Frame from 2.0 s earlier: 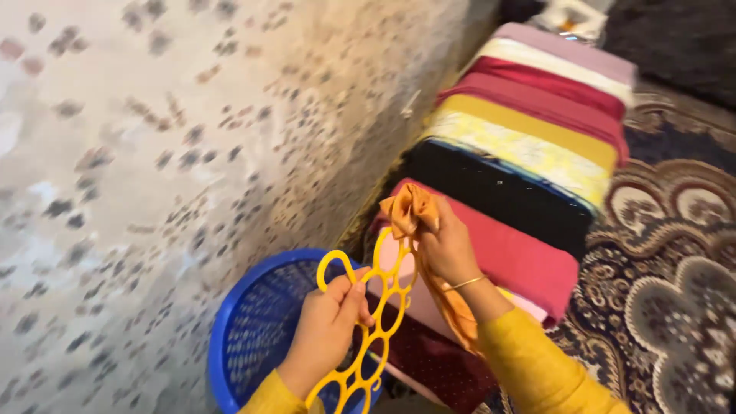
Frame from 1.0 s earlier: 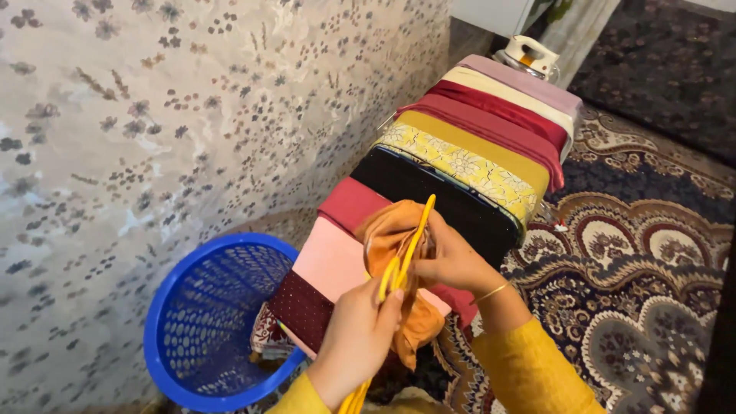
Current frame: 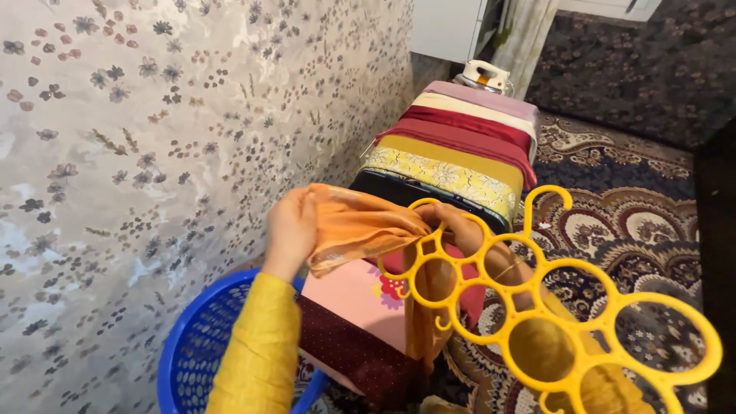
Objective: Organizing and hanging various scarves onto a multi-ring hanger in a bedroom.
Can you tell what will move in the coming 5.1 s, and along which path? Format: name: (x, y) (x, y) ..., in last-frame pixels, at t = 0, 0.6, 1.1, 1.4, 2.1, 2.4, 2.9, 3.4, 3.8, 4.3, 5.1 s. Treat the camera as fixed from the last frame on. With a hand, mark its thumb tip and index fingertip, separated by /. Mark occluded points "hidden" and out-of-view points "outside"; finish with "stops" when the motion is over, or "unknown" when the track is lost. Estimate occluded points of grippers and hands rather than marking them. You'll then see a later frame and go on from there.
yellow multi-ring hanger: (535, 305) (557, 326) (548, 318) (539, 312) (361, 258) (302, 248) (261, 263) (218, 281) (262, 293) (303, 298) (299, 343)
orange scarf: (374, 230) (371, 230) (389, 229) (404, 221) (416, 239) (399, 238) (368, 241) (319, 262) (329, 257) (337, 248) (323, 277)
coral red scarf: (462, 282) (462, 282) (462, 282) (462, 282) (462, 282) (462, 282) (462, 282) (462, 282) (462, 282) (387, 221) (358, 210)
left hand: (311, 195)/(313, 194) (257, 207)/(267, 207) (277, 256)/(289, 259) (309, 257)/(320, 258) (409, 207)/(402, 125) (394, 193)/(389, 127) (341, 199)/(341, 157) (269, 229)/(274, 217) (285, 253)/(281, 239) (307, 257)/(299, 251) (344, 318)/(332, 315)
right hand: (437, 201)/(410, 214) (478, 207)/(458, 197) (472, 171)/(468, 147) (474, 142)/(467, 111) (397, 129)/(404, 107) (368, 145)/(369, 105) (364, 203)/(362, 158) (379, 323)/(377, 303) (394, 261)/(403, 233) (421, 264)/(412, 269) (333, 253)/(321, 215)

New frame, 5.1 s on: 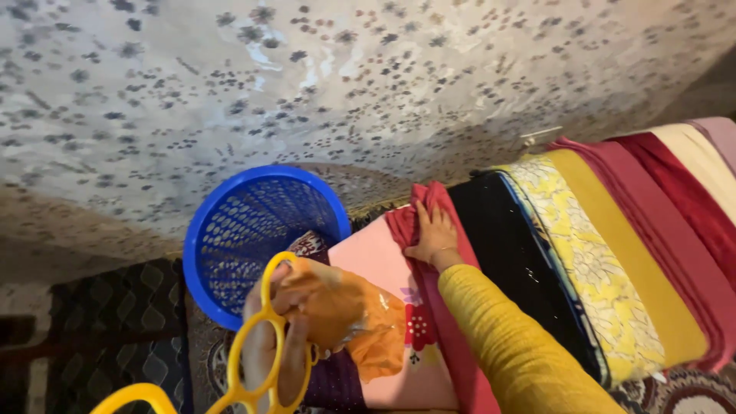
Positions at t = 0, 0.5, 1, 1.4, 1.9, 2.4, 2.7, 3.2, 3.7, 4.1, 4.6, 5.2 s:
yellow multi-ring hanger: (259, 374) (276, 361) (425, 411) (472, 403) outside outside outside outside outside outside outside outside
orange scarf: (345, 313) (360, 312) (507, 304) (564, 306) (576, 333) outside outside outside outside outside outside (633, 388)
coral red scarf: (443, 293) (448, 314) outside outside outside outside (507, 374) (500, 319) hidden hidden outside outside
left hand: (323, 386)/(314, 372) (349, 304)/(327, 293) (463, 331)/(491, 312) (503, 384)/(514, 325) (519, 373)/(516, 324) (410, 272)/(419, 266) (298, 150)/(317, 150) (154, 95)/(196, 73) (343, 329)/(351, 309) outside outside outside
right hand: (403, 248)/(425, 198) (451, 209)/(448, 196) (482, 383)/(480, 343) (520, 380)/(542, 358) outside/(617, 381) (575, 411)/(575, 368) (570, 413)/(594, 374) outside unknown

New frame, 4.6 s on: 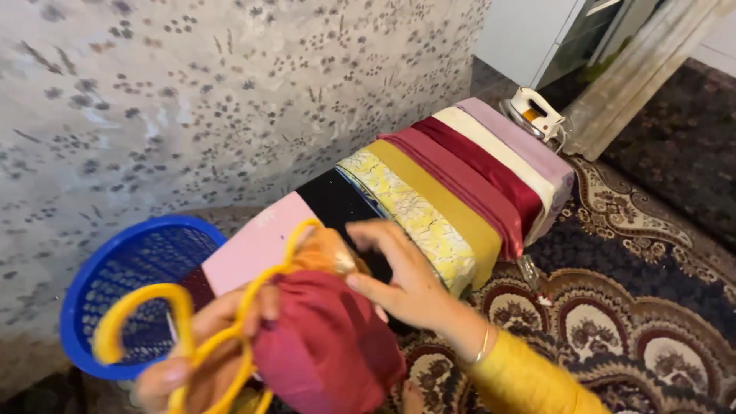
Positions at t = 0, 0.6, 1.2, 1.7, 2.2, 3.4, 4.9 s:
yellow multi-ring hanger: (230, 339) (295, 301) (292, 228) (314, 209) (327, 205) (352, 202) (400, 170)
orange scarf: (325, 251) (314, 195) (310, 154) (317, 143) (315, 146) (326, 134) (326, 155)
coral red scarf: (324, 339) (343, 249) (336, 201) (344, 184) (347, 180) (320, 223) (351, 228)
yellow floral scarf: (414, 216) (400, 210) (394, 211) (419, 211) (393, 196) (351, 178) (336, 188)
left hand: (184, 369)/(258, 324) (279, 303)/(292, 263) (284, 212)/(297, 208) (305, 194)/(314, 191) (323, 202)/(321, 194) (324, 166)/(318, 141) (245, 208)/(255, 201)
right hand: (348, 288)/(350, 247) (417, 247)/(423, 226) (420, 222)/(422, 226) (463, 226)/(466, 235) (374, 178)/(378, 156) (371, 211)/(334, 205) (389, 128)/(390, 145)

